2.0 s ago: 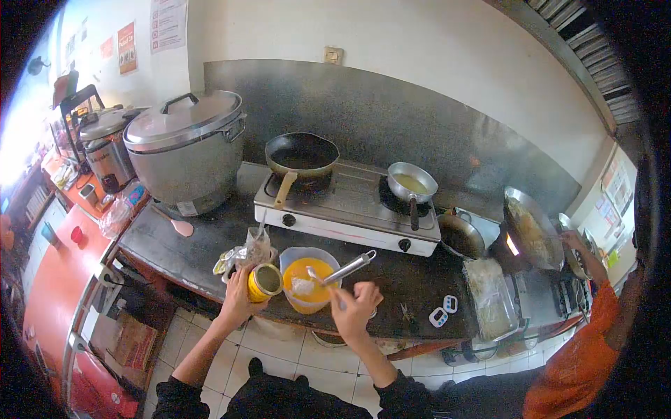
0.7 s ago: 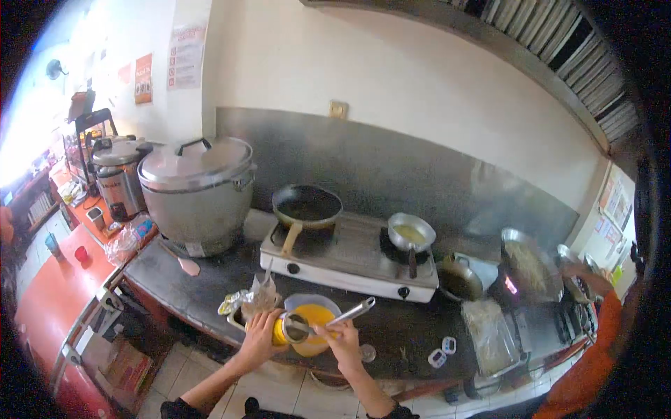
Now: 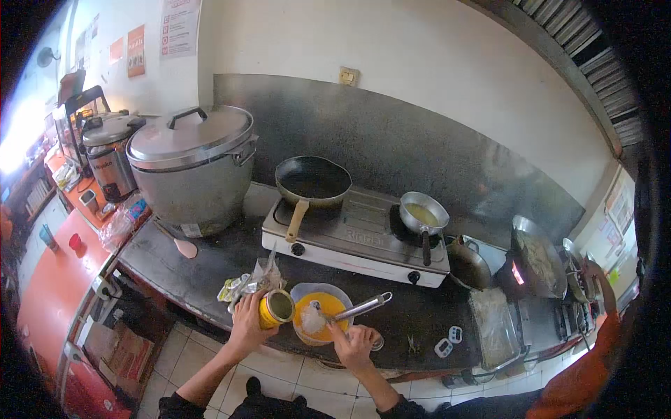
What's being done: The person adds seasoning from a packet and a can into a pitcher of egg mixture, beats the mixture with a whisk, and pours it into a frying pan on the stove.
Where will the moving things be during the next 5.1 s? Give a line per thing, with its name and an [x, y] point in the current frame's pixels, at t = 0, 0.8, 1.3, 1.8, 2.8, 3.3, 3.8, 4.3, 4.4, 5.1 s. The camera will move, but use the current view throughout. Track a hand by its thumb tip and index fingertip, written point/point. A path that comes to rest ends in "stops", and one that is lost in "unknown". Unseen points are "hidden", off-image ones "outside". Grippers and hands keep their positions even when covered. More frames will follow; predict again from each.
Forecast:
yellow seasoning can: [275, 309] [297, 351] [289, 329] [276, 324] [281, 340] [274, 325] [270, 335] [279, 344] [278, 343] [267, 339]
small plastic spoon: [322, 313] [316, 323] [311, 330] [336, 328] [333, 322] [332, 319] [313, 346] [298, 348] [296, 348] [276, 350]
left hand: [276, 330]/[264, 292] [290, 358]/[307, 330] [296, 347]/[284, 312] [283, 341]/[267, 309] [282, 354]/[283, 319] [282, 340]/[265, 309] [276, 351]/[266, 313] [288, 352]/[276, 325] [286, 346]/[269, 325] [281, 338]/[250, 326]
right hand: [335, 331]/[338, 322] [307, 358]/[309, 349] [330, 337]/[337, 332] [349, 344]/[349, 339] [294, 350]/[300, 344] [342, 331]/[346, 325] [335, 356]/[342, 351] [292, 343]/[296, 338] [289, 348]/[292, 341] [287, 351]/[293, 347]

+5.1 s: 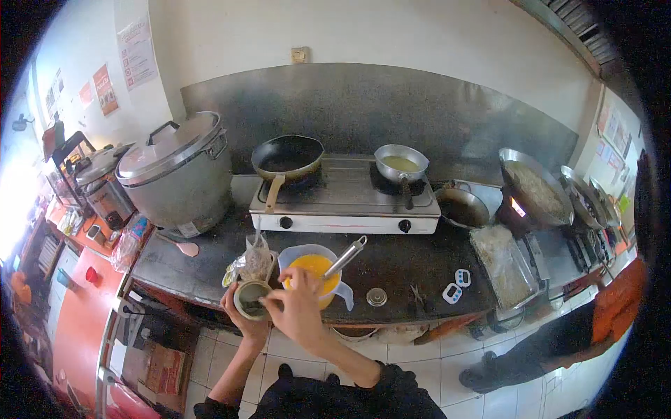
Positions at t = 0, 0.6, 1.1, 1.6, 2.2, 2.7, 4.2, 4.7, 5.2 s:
yellow seasoning can: [253, 300] [261, 290] [259, 294] [268, 313] [263, 293] [257, 294] [289, 328] [278, 313] [271, 300]
small plastic spoon: [255, 304] [306, 265] [314, 276] [298, 282] [280, 290] [308, 281] hidden [290, 306] [289, 289]
left hand: [267, 298]/[234, 288] [274, 300]/[246, 280] [271, 307]/[246, 281] [275, 316]/[266, 295] [276, 306]/[250, 280] [270, 304]/[242, 282] [300, 337]/[281, 306] [294, 326]/[269, 299] [288, 311]/[262, 288]
right hand: [265, 304]/[271, 300] [317, 276]/[324, 271] [330, 281]/[339, 279] [281, 320]/[283, 312] [299, 290]/[310, 285] [319, 299]/[318, 293] [303, 327]/[304, 320] [304, 306]/[313, 299] [306, 290]/[315, 284]

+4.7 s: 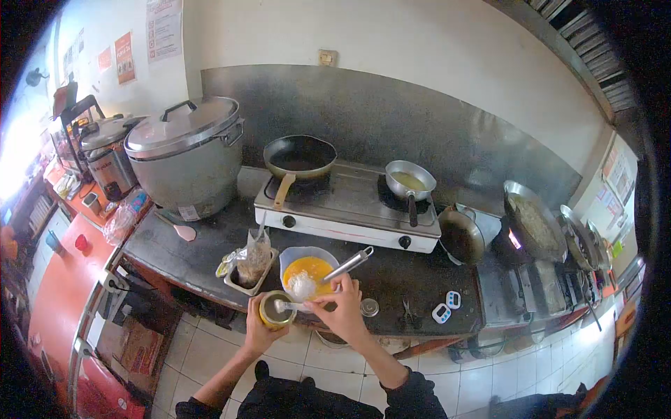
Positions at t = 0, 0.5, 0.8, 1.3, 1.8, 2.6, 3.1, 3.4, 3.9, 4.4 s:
yellow seasoning can: [276, 311] [270, 297] [268, 296] [265, 299] [267, 326] [288, 346] [199, 269] [213, 225] [229, 233] [229, 233]
small plastic spoon: [291, 306] [291, 289] [302, 274] [314, 279] hidden hidden hidden hidden hidden hidden
round metal can lid: [369, 307] [369, 307] [369, 307] [369, 307] [367, 306] [286, 342] [194, 261] [212, 216] [224, 221] [224, 221]
metal whisk: [347, 266] [347, 266] [347, 266] [347, 266] [347, 266] [347, 266] [347, 266] [340, 269] [314, 268] [324, 271]
left hand: [289, 326]/[269, 296] [285, 311]/[263, 284] [281, 310]/[259, 284] [277, 313]/[257, 287] [282, 337]/[266, 316] [300, 362]/[288, 331] [219, 285]/[201, 260] [223, 229]/[208, 217] [224, 239]/[214, 225] [342, 312]/[334, 301]
right hand: [306, 308]/[315, 302] [309, 292]/[318, 287] [318, 285]/[325, 279] [325, 291]/[331, 287] [357, 304]/[363, 293] [298, 349]/[293, 332] [318, 290]/[361, 279] [355, 241]/[359, 246] [326, 232]/[329, 256] [328, 236]/[336, 260]

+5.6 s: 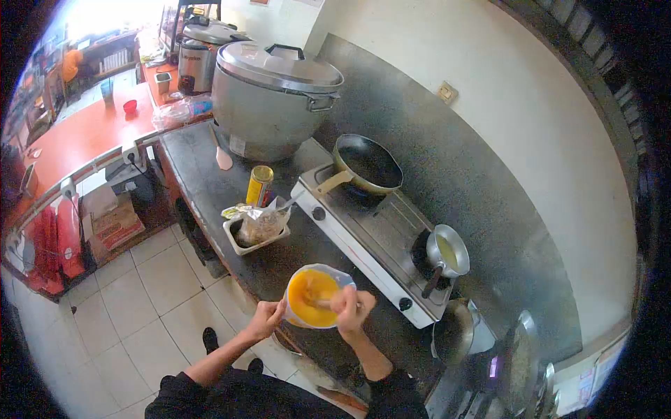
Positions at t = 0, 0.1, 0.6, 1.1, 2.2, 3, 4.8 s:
metal whisk: [327, 304] [337, 307] [324, 309] [345, 301] [338, 310] [334, 299] [351, 294]
clear plastic pitcher: [319, 296] [318, 297] [315, 297] [309, 298] [311, 298] [308, 301] [311, 308]
left hand: [284, 300]/[282, 317] [284, 301]/[281, 316] [272, 317]/[268, 304] [225, 379]/[222, 372] [288, 315]/[280, 292] stops
right hand: [355, 283]/[350, 303] [367, 280]/[362, 303] [354, 290]/[348, 307] [388, 279]/[379, 300] [380, 284]/[371, 305] [390, 278]/[382, 301] [389, 280]/[380, 290]

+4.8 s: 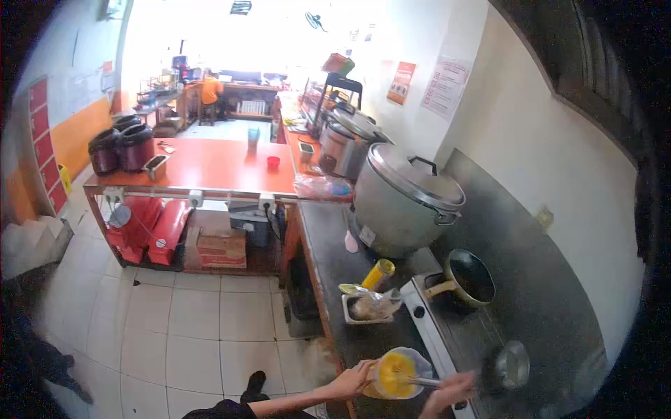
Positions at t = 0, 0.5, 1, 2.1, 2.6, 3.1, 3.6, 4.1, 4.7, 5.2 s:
left hand: [374, 380]/[374, 361] [373, 379]/[376, 360] [373, 378]/[377, 359] [372, 378]/[377, 358] [372, 378]/[377, 359] [370, 381]/[377, 362] [371, 378]/[377, 359] [416, 339]/[413, 337] [415, 315]/[409, 312] [423, 326]/[420, 324]
right hand: [459, 375]/[448, 382] [477, 375]/[462, 390] [452, 376]/[438, 389] [467, 378]/[451, 385] [475, 375]/[462, 390] [442, 379]/[453, 383] [470, 376]/[479, 381] [435, 376]/[439, 381] [432, 373]/[434, 378] [461, 372]/[461, 378]

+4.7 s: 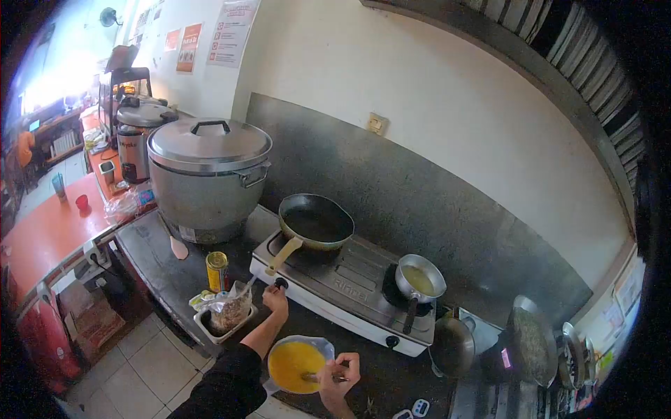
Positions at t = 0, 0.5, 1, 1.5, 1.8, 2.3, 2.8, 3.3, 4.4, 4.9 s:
metal whisk: [317, 377] [329, 373] [328, 385] [322, 377] [325, 380] [312, 360] [340, 372] [328, 369] [324, 392] [343, 393]
clear plastic pitcher: [299, 365] [299, 365] [301, 368] [302, 366] [308, 368] [310, 369] stops
left hand: [282, 287]/[275, 287] [287, 309]/[285, 304] [281, 403]/[265, 380] [272, 398]/[271, 376] [278, 400]/[277, 376] [279, 401]/[275, 377] [279, 401]/[277, 376] [280, 402]/[277, 377] [281, 391]/[274, 390] [282, 395]/[273, 393]
right hand: [329, 361]/[336, 364] [358, 352]/[363, 357] [343, 350]/[347, 353] [350, 348]/[354, 352] [352, 351]/[353, 357] [317, 295]/[329, 305] [357, 309]/[365, 323] [329, 337]/[334, 348] [332, 369]/[335, 377] [375, 354]/[377, 367]

